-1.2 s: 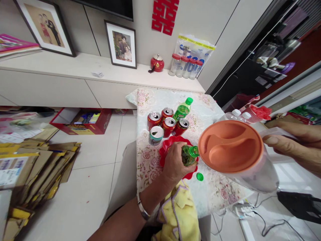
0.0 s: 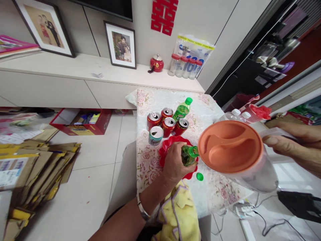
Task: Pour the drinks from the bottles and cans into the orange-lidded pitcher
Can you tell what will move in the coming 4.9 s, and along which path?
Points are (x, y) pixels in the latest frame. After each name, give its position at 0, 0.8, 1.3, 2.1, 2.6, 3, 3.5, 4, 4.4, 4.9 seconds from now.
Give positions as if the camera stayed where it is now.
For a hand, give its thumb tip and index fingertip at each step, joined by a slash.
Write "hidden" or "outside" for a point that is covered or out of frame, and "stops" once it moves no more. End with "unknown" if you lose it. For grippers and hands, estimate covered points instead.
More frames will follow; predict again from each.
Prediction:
clear pitcher with orange lid: (238, 155) (238, 155) (238, 155) (239, 154) (245, 150) (247, 148) (238, 144) (235, 149) stops
green plastic bottle: (189, 155) (189, 155) (189, 155) (189, 155) (188, 154) (184, 154) stops
left hand: (191, 162)/(186, 145) (194, 162)/(187, 145) (194, 162)/(187, 145) (194, 161)/(187, 145) (193, 161)/(185, 144) (191, 160)/(183, 144) (191, 160)/(182, 144) (194, 162)/(180, 143) stops
right hand: (261, 142)/(261, 143) (262, 141)/(264, 143) (261, 140)/(268, 147) (262, 141)/(260, 141) unknown

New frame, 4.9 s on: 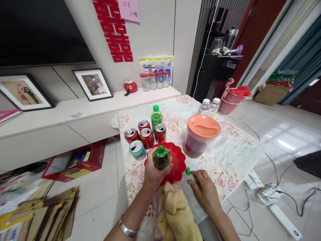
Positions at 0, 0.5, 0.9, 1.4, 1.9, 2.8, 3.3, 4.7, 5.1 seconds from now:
green bottle cap: (189, 171) (186, 172) (193, 169) (170, 151) (159, 151) (159, 151) (157, 153) (162, 150) (160, 151)
right hand: (188, 178)/(191, 173) (182, 172)/(185, 167) (190, 171)/(191, 167) (167, 154)/(167, 147) (163, 152)/(154, 147) (162, 153)/(153, 150) (160, 152)/(151, 150) (161, 152)/(154, 142) (160, 154)/(152, 143)

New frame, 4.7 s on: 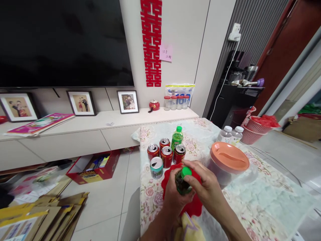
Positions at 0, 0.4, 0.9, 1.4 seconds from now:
left hand: (192, 187)/(182, 169) (193, 187)/(181, 169) (188, 181)/(180, 170) (189, 184)/(178, 170)
right hand: (186, 174)/(180, 162) (186, 176)/(178, 163) (185, 176)/(183, 163) (183, 175)/(179, 170)

